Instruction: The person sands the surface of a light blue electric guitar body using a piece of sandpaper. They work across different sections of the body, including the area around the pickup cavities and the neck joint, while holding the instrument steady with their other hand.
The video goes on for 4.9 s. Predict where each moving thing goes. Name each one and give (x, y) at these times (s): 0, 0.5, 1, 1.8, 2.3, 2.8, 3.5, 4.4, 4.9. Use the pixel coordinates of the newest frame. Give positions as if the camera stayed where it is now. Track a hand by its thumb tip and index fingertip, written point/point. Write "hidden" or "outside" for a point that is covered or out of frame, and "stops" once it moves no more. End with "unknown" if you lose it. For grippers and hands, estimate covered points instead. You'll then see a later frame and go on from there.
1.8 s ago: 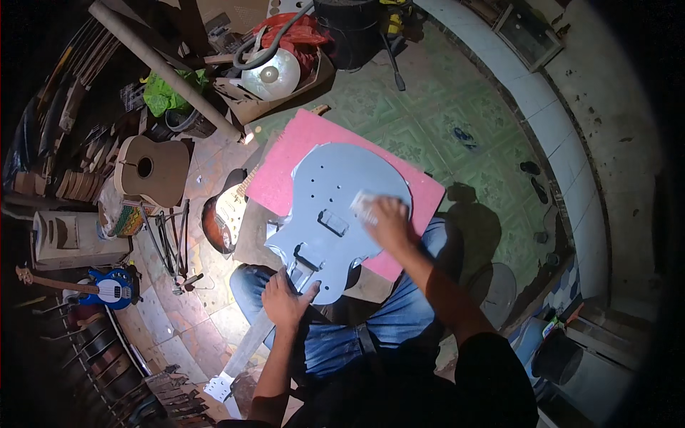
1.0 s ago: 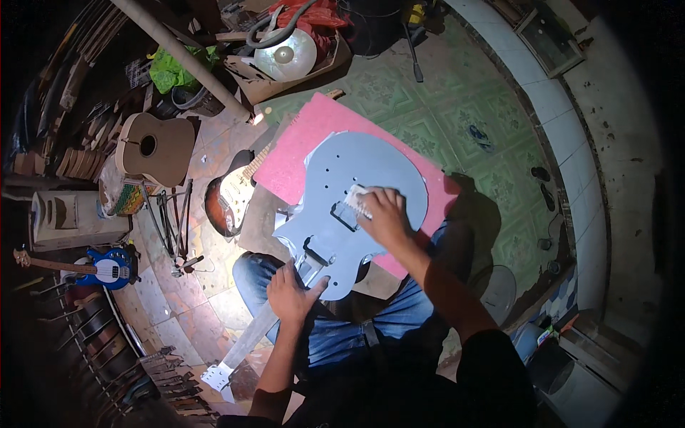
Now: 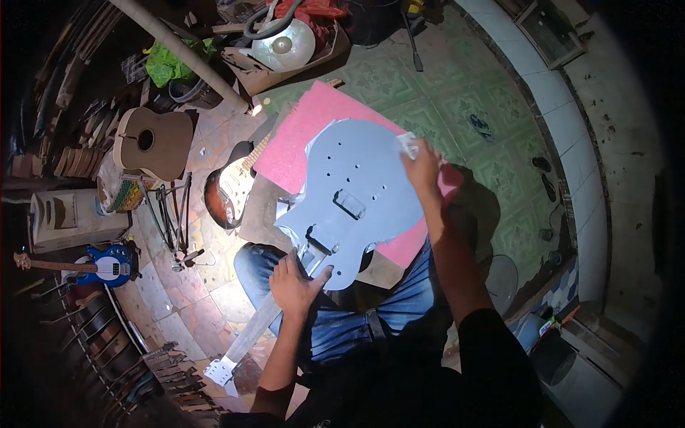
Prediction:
light blue electric guitar: (349, 200) (347, 199) (343, 197) (346, 194) (343, 195) (342, 192) (345, 193) (341, 196) (339, 190)
folded white sandpaper: (407, 144) (405, 159) (386, 186) (408, 186) (361, 231) (360, 227) (467, 212) (432, 191) (427, 185)
left hand: (329, 271)/(292, 251) (328, 270)/(291, 251) (325, 268)/(288, 249) (328, 263)/(290, 243) (328, 261)/(290, 244) (323, 260)/(288, 244) (410, 221)/(377, 181) (307, 285)/(285, 263) (296, 279)/(276, 258)
right hand: (399, 157)/(411, 145) (398, 172)/(411, 158) (381, 206)/(392, 186) (398, 202)/(411, 187) (362, 249)/(366, 229) (367, 237)/(371, 220) (464, 211)/(475, 205) (440, 182)/(433, 179) (437, 174)/(424, 172)

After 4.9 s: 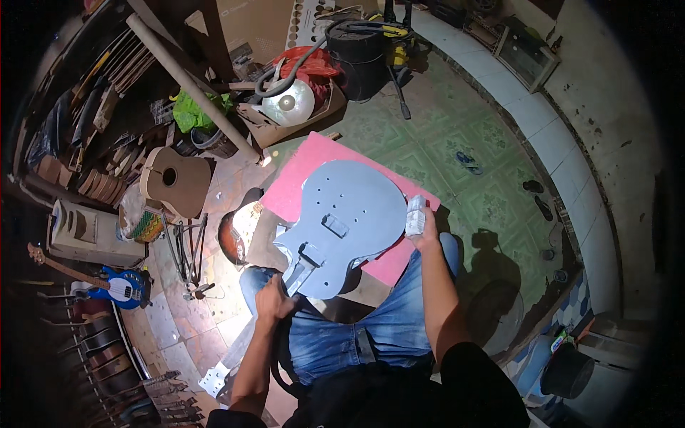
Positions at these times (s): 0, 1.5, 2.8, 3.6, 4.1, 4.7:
folded white sandpaper: (415, 215) (426, 232) (353, 237) (353, 232) (355, 235) (363, 180)
left hand: (296, 298)/(280, 278) (269, 256)/(267, 234) (339, 261)/(311, 214) (335, 261)/(310, 210) stops
right hand: (423, 204)/(412, 204) (429, 225)/(426, 224) (359, 247)/(350, 240) (360, 244)/(351, 234) (363, 245)/(353, 235) (366, 192)/(362, 179)

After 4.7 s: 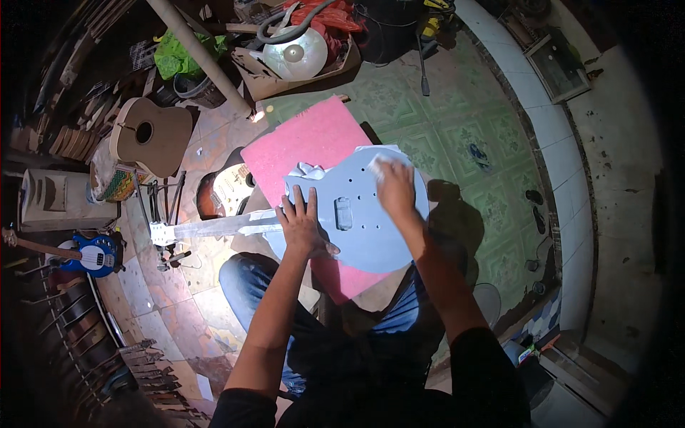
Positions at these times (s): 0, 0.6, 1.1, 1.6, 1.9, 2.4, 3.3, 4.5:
folded white sandpaper: (379, 165) (355, 183) (350, 204) (370, 183) (355, 206) (359, 205) (377, 204) (376, 229)
right hand: (380, 179)/(377, 164) (360, 198)/(356, 179) (360, 213)/(355, 195) (376, 203)/(372, 183) (360, 221)/(353, 204) (364, 224)/(362, 201) (378, 225)/(376, 205) (379, 242)/(382, 223)

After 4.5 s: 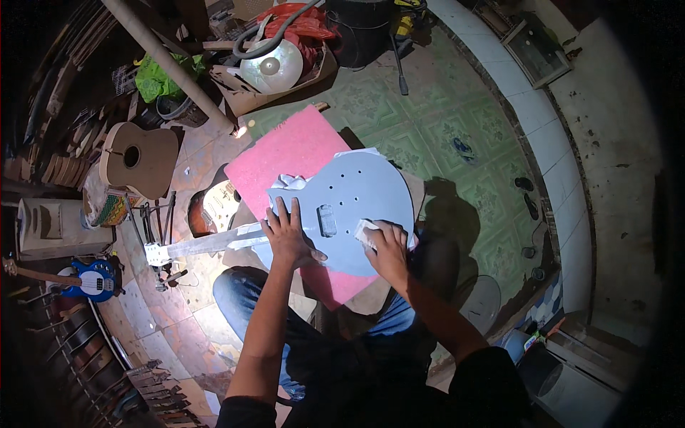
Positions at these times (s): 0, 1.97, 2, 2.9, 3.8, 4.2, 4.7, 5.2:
folded white sandpaper: (365, 230) (402, 177) (402, 177) (406, 177) (402, 189) (400, 181) (399, 212) (409, 219)
right hand: (370, 242)/(371, 224) (397, 198)/(408, 185) (397, 194)/(408, 181) (406, 195)/(410, 176) (399, 206)/(403, 189) (399, 196)/(401, 178) (398, 222)/(401, 204) (404, 234)/(408, 216)

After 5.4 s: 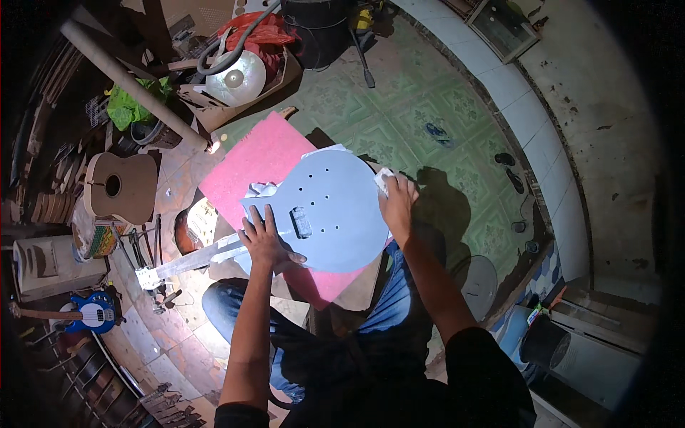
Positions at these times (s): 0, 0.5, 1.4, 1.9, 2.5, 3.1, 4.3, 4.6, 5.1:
folded white sandpaper: (383, 179) (383, 194) (371, 218) (368, 222) (376, 184) (369, 200) (344, 178) (322, 227) (334, 200)
right hand: (385, 195)/(386, 177) (386, 211)/(383, 194) (373, 234)/(373, 218) (365, 227)/(373, 215) (372, 200)/(380, 185) (365, 213)/(372, 197) (343, 198)/(341, 178) (333, 243)/(321, 227) (340, 218)/(335, 196)

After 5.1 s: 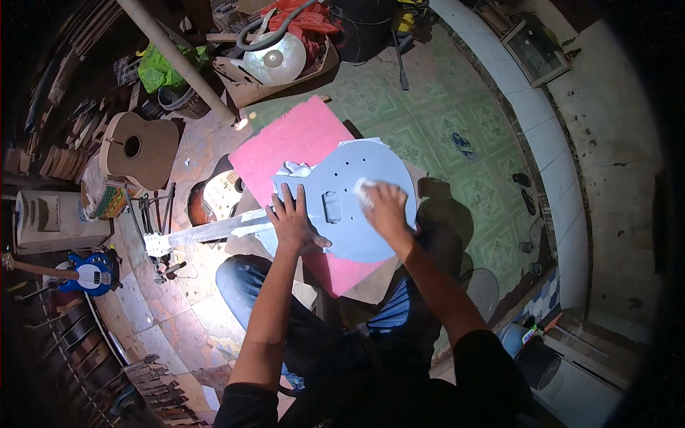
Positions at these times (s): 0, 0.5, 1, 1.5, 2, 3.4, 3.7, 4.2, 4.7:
folded white sandpaper: (364, 190) (387, 199) (367, 215) (338, 242) (358, 228) (391, 205) (359, 226) (390, 205) (443, 226)
left hand: (324, 249)/(297, 187) (322, 247)/(296, 186) (321, 246)/(294, 186) (310, 267)/(292, 232) (302, 254)/(290, 230) (312, 248)/(282, 229) (316, 246)/(282, 229) (322, 252)/(289, 231) (398, 238)/(402, 207)
right hand: (366, 209)/(365, 187) (382, 215)/(389, 198) (362, 232)/(369, 214) (341, 259)/(337, 241) (357, 243)/(355, 226) (382, 219)/(393, 202) (359, 241)/(361, 223) (387, 220)/(396, 205) (438, 228)/(448, 219)

